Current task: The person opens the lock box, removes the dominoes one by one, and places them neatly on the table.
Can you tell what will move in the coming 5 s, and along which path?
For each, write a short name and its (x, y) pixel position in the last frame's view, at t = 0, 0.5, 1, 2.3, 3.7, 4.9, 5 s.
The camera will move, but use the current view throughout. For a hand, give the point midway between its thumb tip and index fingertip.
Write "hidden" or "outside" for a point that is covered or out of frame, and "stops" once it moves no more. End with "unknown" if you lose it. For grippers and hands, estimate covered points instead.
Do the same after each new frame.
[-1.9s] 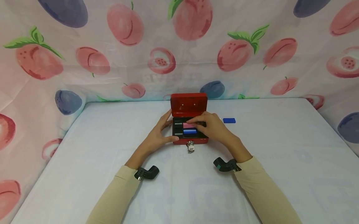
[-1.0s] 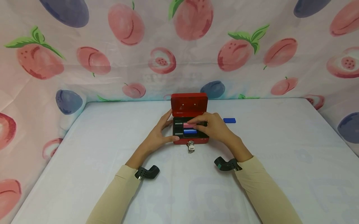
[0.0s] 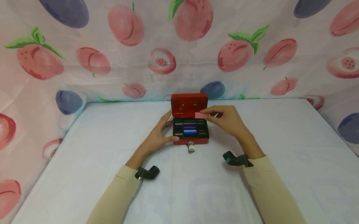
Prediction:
pink domino: (201, 115) (215, 114) (218, 121) (217, 126) stops
right hand: (204, 114) (217, 113) (221, 121) (219, 126) stops

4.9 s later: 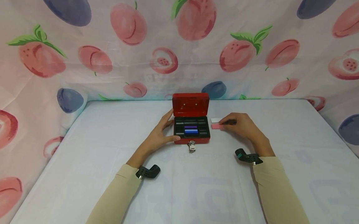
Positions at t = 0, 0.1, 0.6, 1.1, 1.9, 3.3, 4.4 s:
right hand: (221, 125) (222, 126) (223, 126) (223, 126) (223, 119) (193, 127) (192, 128)

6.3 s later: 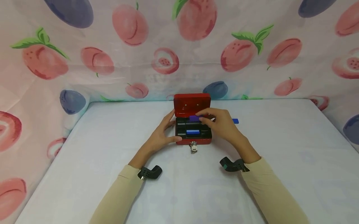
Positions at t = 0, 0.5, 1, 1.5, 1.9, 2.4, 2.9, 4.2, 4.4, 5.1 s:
purple domino: (195, 118) (210, 117) (224, 118) (233, 118) (234, 121) (234, 124) (233, 127) stops
right hand: (200, 118) (215, 117) (228, 117) (238, 117) (239, 120) (239, 123) (238, 125) stops

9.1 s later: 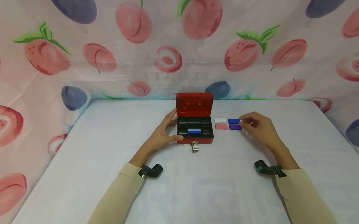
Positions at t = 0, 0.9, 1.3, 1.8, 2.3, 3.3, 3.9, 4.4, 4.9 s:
right hand: (241, 122) (225, 122) (216, 122) (205, 123) (198, 127) (197, 132) stops

